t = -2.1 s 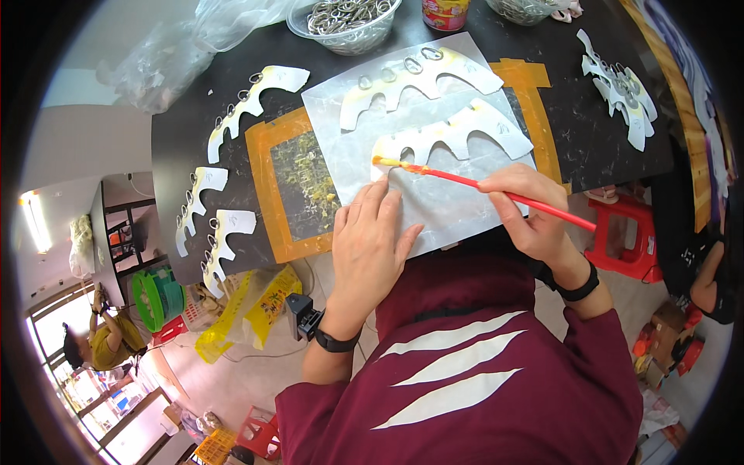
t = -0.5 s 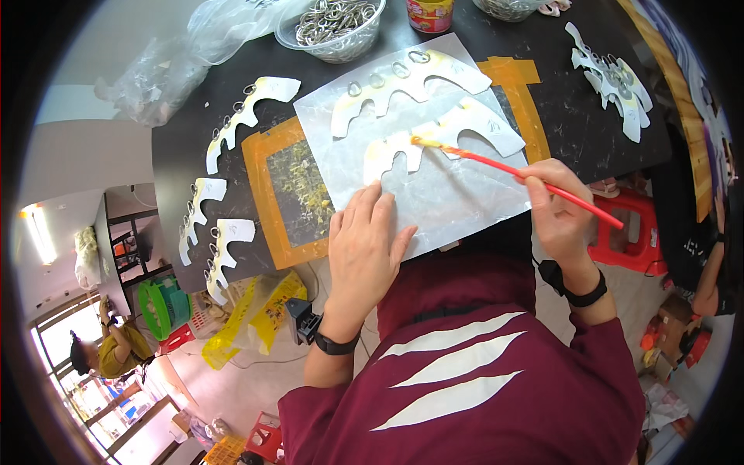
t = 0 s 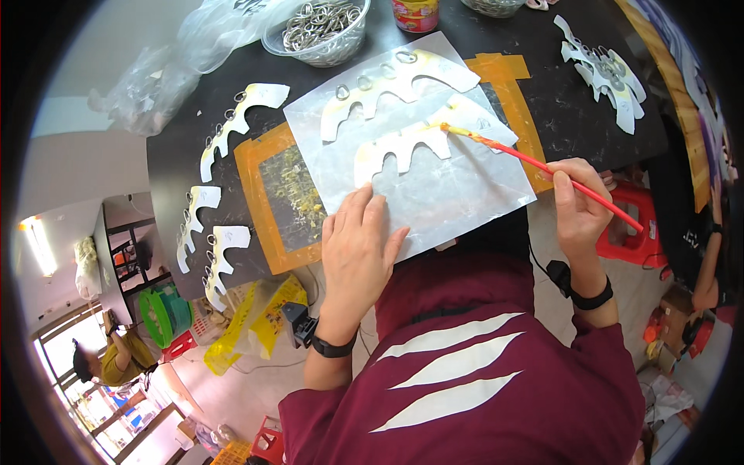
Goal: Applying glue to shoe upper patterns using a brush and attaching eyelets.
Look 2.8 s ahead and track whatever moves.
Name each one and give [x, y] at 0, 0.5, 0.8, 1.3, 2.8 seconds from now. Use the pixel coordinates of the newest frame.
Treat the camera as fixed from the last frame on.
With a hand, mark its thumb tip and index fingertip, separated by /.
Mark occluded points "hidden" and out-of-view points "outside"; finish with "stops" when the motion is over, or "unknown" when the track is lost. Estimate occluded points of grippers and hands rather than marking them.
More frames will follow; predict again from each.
red-handled glue brush: [544, 167] [533, 168] [495, 172] [473, 178] [532, 174]
left hand: [400, 230]/[380, 198] [400, 230]/[380, 198] [400, 229]/[380, 198] [400, 230]/[380, 198] [469, 205]/[458, 169]
right hand: [554, 175]/[548, 168] [545, 175]/[538, 166] [498, 179]/[492, 171] [480, 183]/[474, 176] [544, 185]/[541, 175]

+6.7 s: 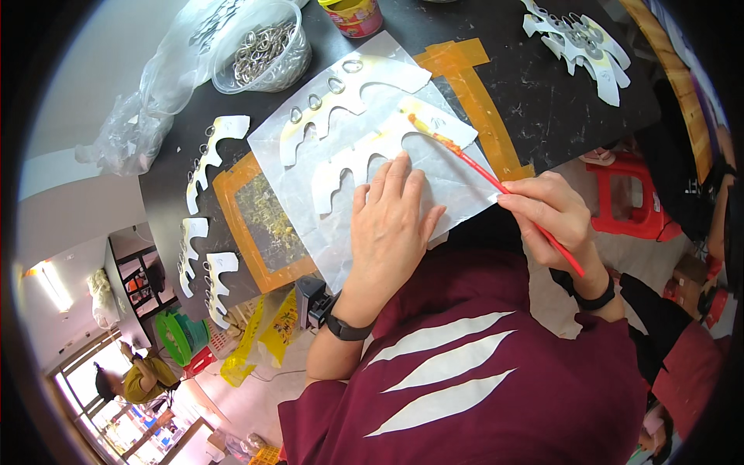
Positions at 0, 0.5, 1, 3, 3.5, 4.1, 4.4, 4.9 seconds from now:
red-handled glue brush: [500, 187] [501, 183] [522, 161] [522, 167] [522, 162] [526, 26] outside outside
right hand: [523, 207]/[509, 197] [523, 196]/[512, 183] [537, 172]/[526, 159] [528, 167]/[519, 156] [524, 166]/[514, 160] [525, 27]/[509, 15] outside outside

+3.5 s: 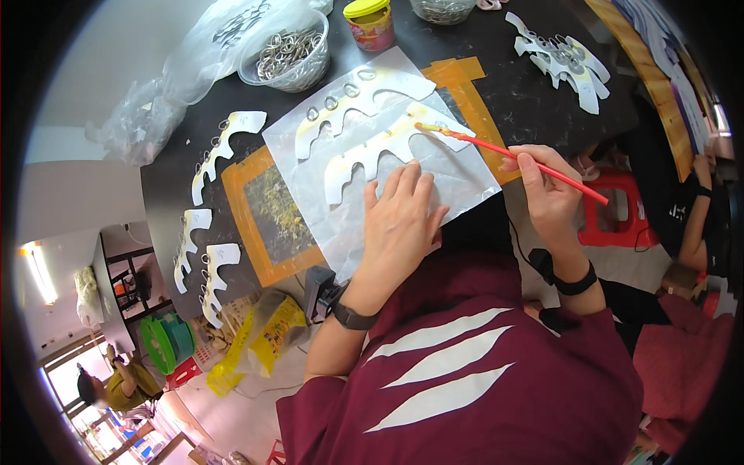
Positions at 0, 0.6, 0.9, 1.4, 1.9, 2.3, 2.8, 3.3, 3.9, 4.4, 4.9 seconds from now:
red-handled glue brush: [514, 156] [516, 42] [454, 2] outside outside [502, 15] [483, 142] [487, 146] [472, 152] [496, 143] [490, 141]
left hand: [438, 209]/[427, 176] [440, 211]/[428, 180] [440, 211]/[427, 180] [441, 212]/[428, 181] [440, 212]/[427, 180] [439, 209]/[427, 178] [408, 218]/[389, 186] [411, 217]/[391, 185] [411, 217]/[391, 186] [410, 217]/[392, 186] [404, 220]/[385, 189]
right hand: [516, 159]/[507, 154] [515, 42]/[503, 34] [435, 2]/outside outside outside [566, 25]/[540, 13] [500, 141]/[491, 135] [496, 150]/[489, 146] [488, 151]/[481, 150] [511, 144]/[504, 138] [503, 142]/[496, 136]

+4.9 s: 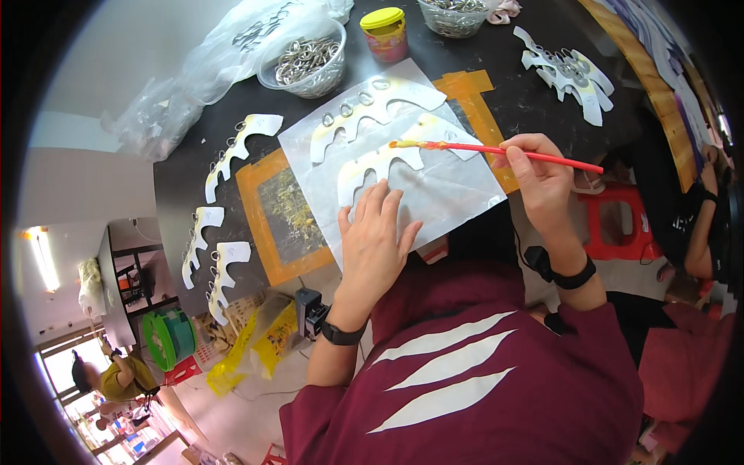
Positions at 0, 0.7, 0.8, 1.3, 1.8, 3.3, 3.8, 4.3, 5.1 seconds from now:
red-handled glue brush: [498, 150] [446, 157] [437, 162] [452, 167] [486, 157] [443, 160] [465, 154] [486, 145] [493, 140]
left hand: [413, 225]/[395, 194] [384, 229]/[361, 202] [384, 230]/[362, 203] [385, 231]/[362, 204] [382, 230]/[361, 204] [376, 228]/[358, 202] [375, 228]/[357, 203] [376, 229]/[357, 205] [387, 221]/[369, 194]
right hand: [510, 151]/[503, 145] [451, 159]/[445, 156] [438, 165]/[433, 162] [459, 163]/[455, 162] [485, 154]/[480, 153] [445, 159]/[439, 156] [471, 152]/[468, 149] [494, 145]/[491, 142] [500, 138]/[496, 135]

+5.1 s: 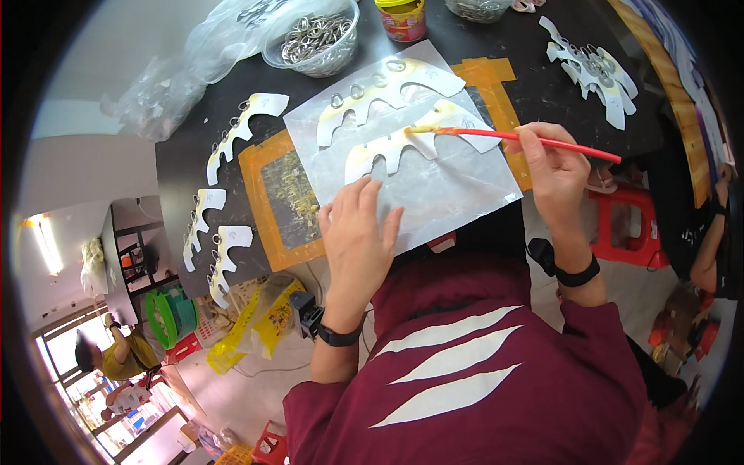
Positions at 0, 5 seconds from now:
red-handled glue brush: [514, 136] [493, 20]
left hand: [395, 211]/[378, 183] [417, 211]/[407, 184]
right hand: [521, 134]/[517, 131] [484, 34]/[476, 23]

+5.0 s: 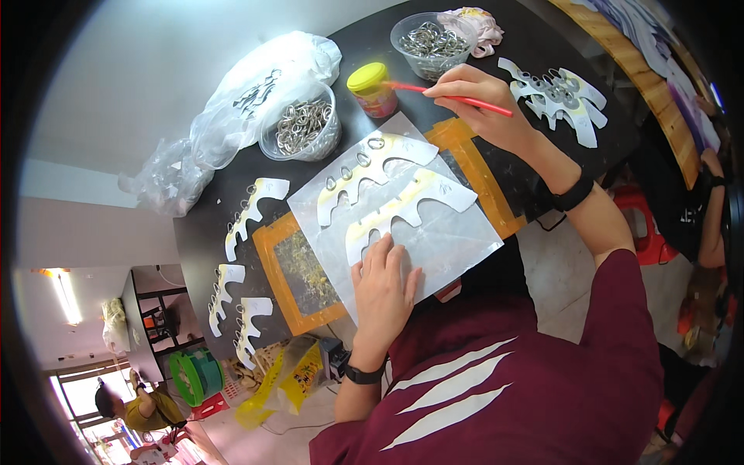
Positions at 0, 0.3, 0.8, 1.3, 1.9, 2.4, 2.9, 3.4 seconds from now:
left hand: [414, 271]/[401, 249] [414, 272]/[401, 249] [412, 272]/[399, 249] [412, 273]/[399, 251] [411, 267]/[397, 246] [457, 277]/[448, 252] [463, 262]/[461, 256] [448, 263]/[449, 258]
right hand: [443, 101]/[434, 93] [442, 109]/[429, 104] [459, 30]/[449, 15] [448, 39]/[444, 35] [509, 44]/[502, 40] [464, 228]/[457, 229] [448, 243]/[434, 241] [442, 245]/[431, 239]

